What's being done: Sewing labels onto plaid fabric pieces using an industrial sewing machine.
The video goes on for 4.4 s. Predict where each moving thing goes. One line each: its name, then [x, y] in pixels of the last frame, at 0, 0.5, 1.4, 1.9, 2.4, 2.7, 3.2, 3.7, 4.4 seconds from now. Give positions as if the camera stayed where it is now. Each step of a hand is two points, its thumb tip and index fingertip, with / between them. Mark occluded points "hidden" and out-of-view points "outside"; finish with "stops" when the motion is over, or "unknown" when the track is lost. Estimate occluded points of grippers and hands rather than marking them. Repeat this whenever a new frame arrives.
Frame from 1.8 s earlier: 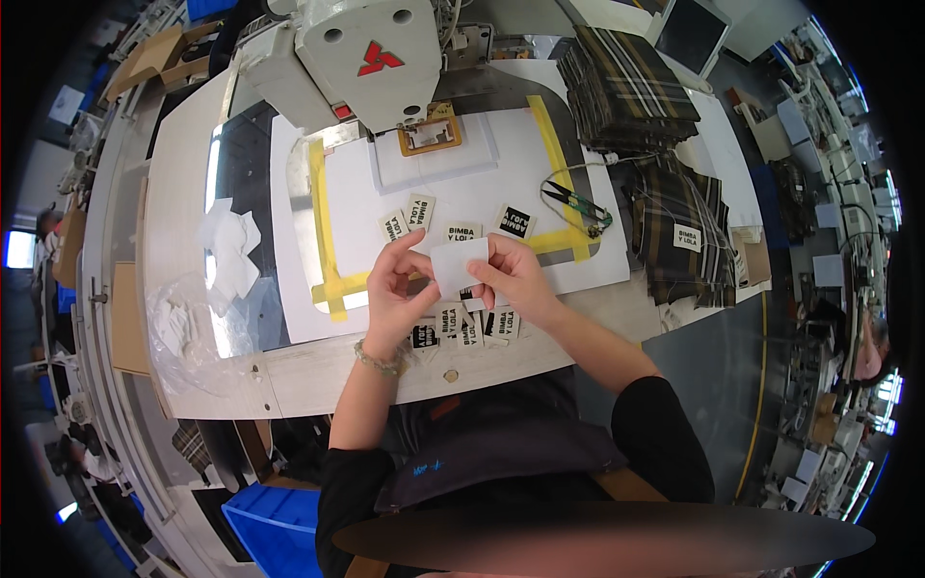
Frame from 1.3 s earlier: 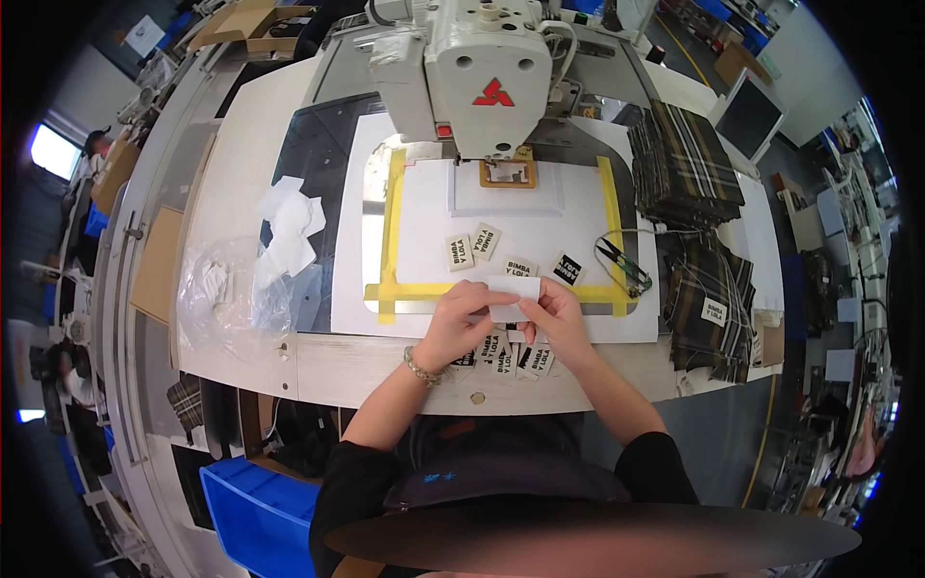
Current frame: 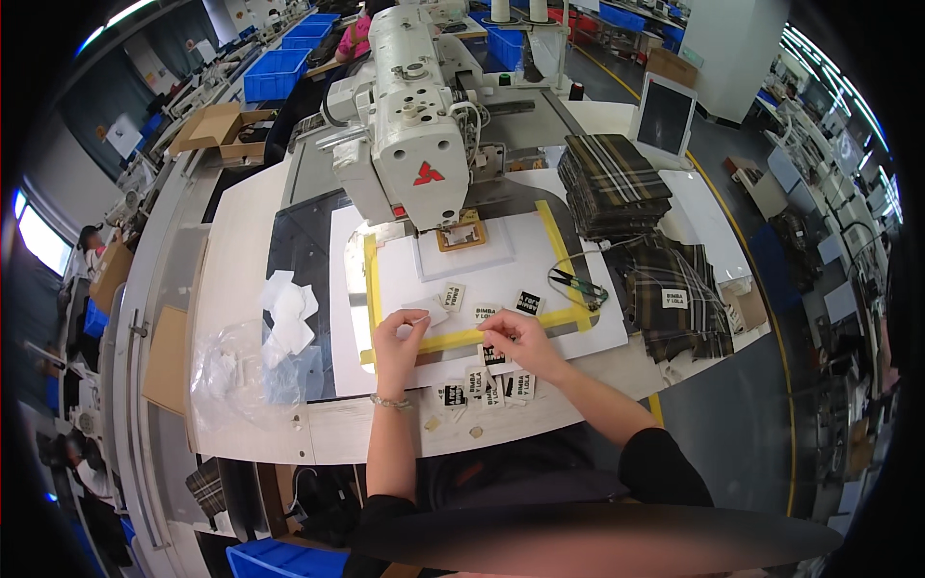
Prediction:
thin white backing sheet: [468, 331] [482, 318] [462, 290] [464, 267] [460, 266] [464, 273] [461, 271] [464, 270] [463, 262]
left hand: [424, 320]/[422, 315] [422, 319]/[420, 314] [453, 294]/[452, 285] [449, 270]/[455, 264] [445, 275]/[449, 271] [451, 283]/[457, 277] [448, 279]/[453, 275] [452, 284]/[458, 278] [460, 293]/[463, 269]
right hand: [486, 336]/[479, 331] [499, 319]/[493, 315] [466, 291]/[466, 283] [474, 271]/[468, 262] [474, 274]/[468, 265] [473, 277]/[466, 268] [474, 276]/[469, 269] stops

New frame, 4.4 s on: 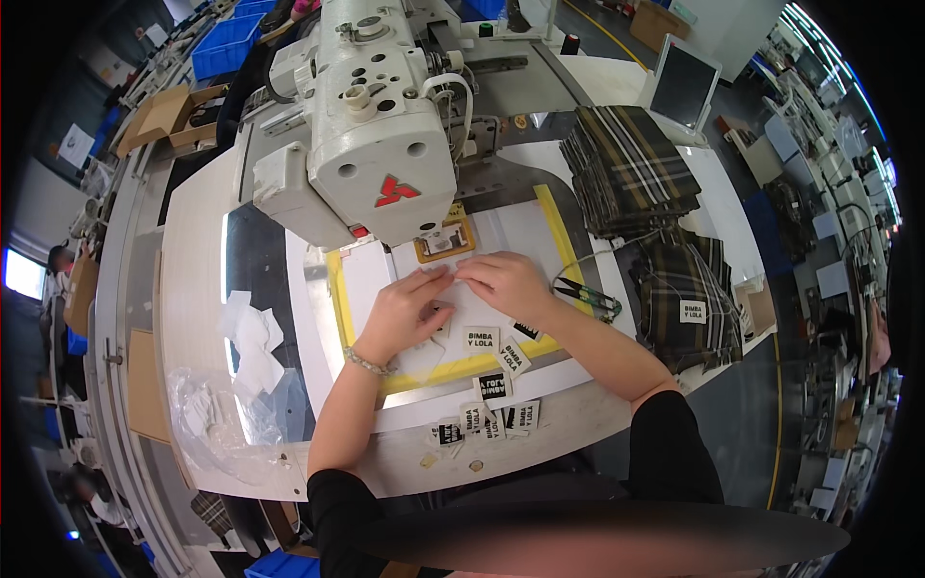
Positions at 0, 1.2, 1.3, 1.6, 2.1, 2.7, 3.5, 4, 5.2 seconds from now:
thin white backing sheet: [449, 270] [446, 245] [446, 245] [446, 242] [445, 243] [445, 243] [449, 241] [457, 240] [456, 243]
left hand: [447, 309]/[450, 280] [453, 317]/[446, 263] [453, 318]/[446, 263] [451, 312]/[444, 262] [441, 299]/[431, 261] [450, 286]/[429, 234] [454, 288]/[433, 272] [484, 285]/[455, 243] [419, 402]/[417, 374]
right hand: [469, 281]/[464, 275] [462, 296]/[461, 274] [461, 296]/[460, 274] [460, 298]/[457, 270] [457, 306]/[457, 282] [456, 305]/[457, 281] [455, 307]/[452, 277] [452, 305]/[447, 270] [523, 260]/[531, 259]

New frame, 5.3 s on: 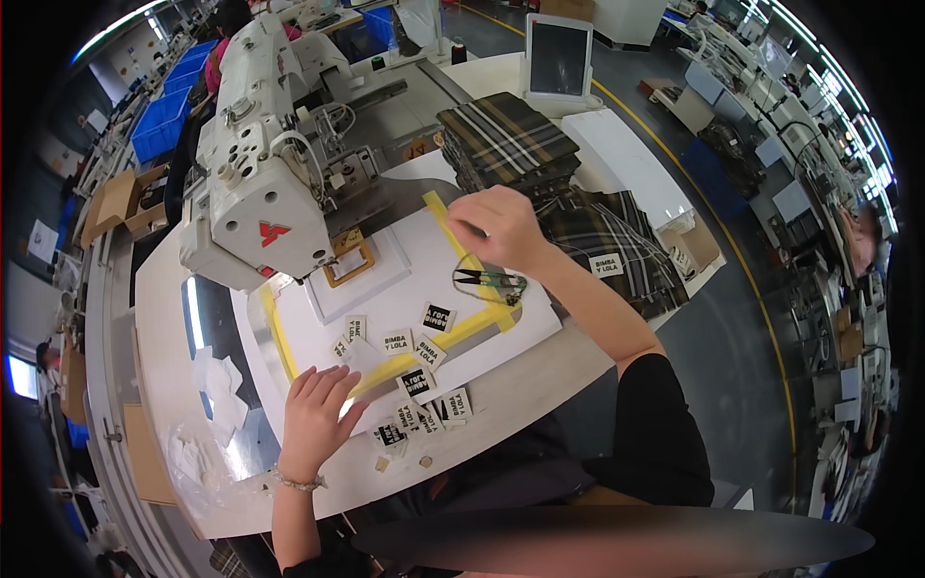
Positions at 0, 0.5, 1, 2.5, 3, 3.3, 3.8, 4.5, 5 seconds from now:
plaid fabric piece: [510, 134] [504, 133] [508, 131] [508, 130] [508, 132] [507, 132] [523, 95] [441, 233] [425, 249]
left hand: [364, 403]/[356, 377] [476, 184]/[487, 181] [510, 185]/[487, 163] [506, 190]/[492, 163] [497, 186]/[492, 164] [491, 182]/[497, 170] [479, 118]/[482, 113] [406, 288]/[411, 279] [393, 309]/[396, 289]
right hand: [453, 226]/[456, 223] [546, 186]/[537, 176] [540, 192]/[530, 179] [534, 197]/[517, 178] unknown

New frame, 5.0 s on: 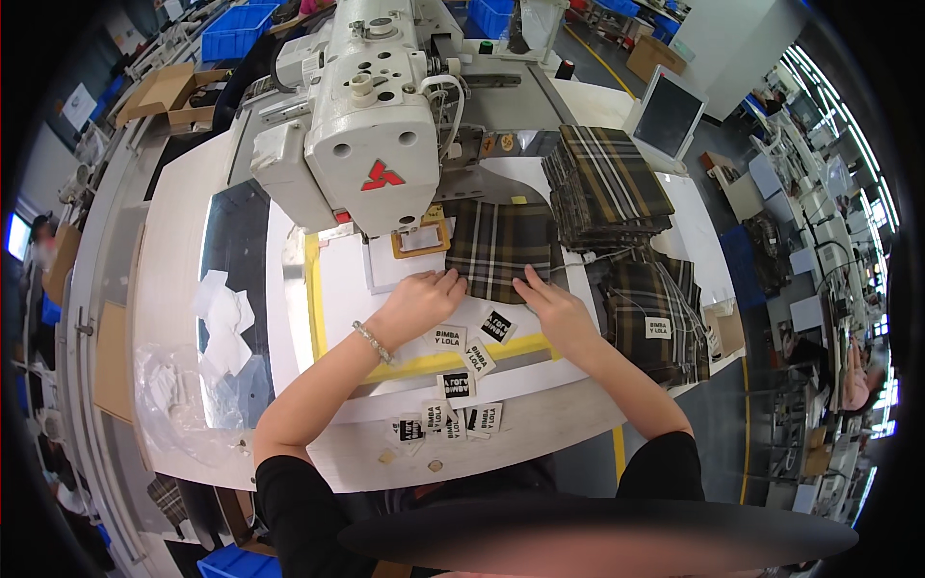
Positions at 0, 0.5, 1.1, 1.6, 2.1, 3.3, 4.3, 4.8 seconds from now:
plaid fabric piece: [496, 250] [488, 235] [424, 251] stops
left hand: [445, 299]/[455, 280] [435, 287]/[447, 268] [382, 295]/[389, 276] [379, 298]/[388, 276] [376, 293]/[386, 275] [376, 293]/[385, 275] [391, 300]/[385, 290] [393, 302]/[390, 288]
right hand: [541, 308]/[519, 282] [535, 293]/[512, 263] [477, 277]/[456, 258] [471, 280]/[457, 263] stops

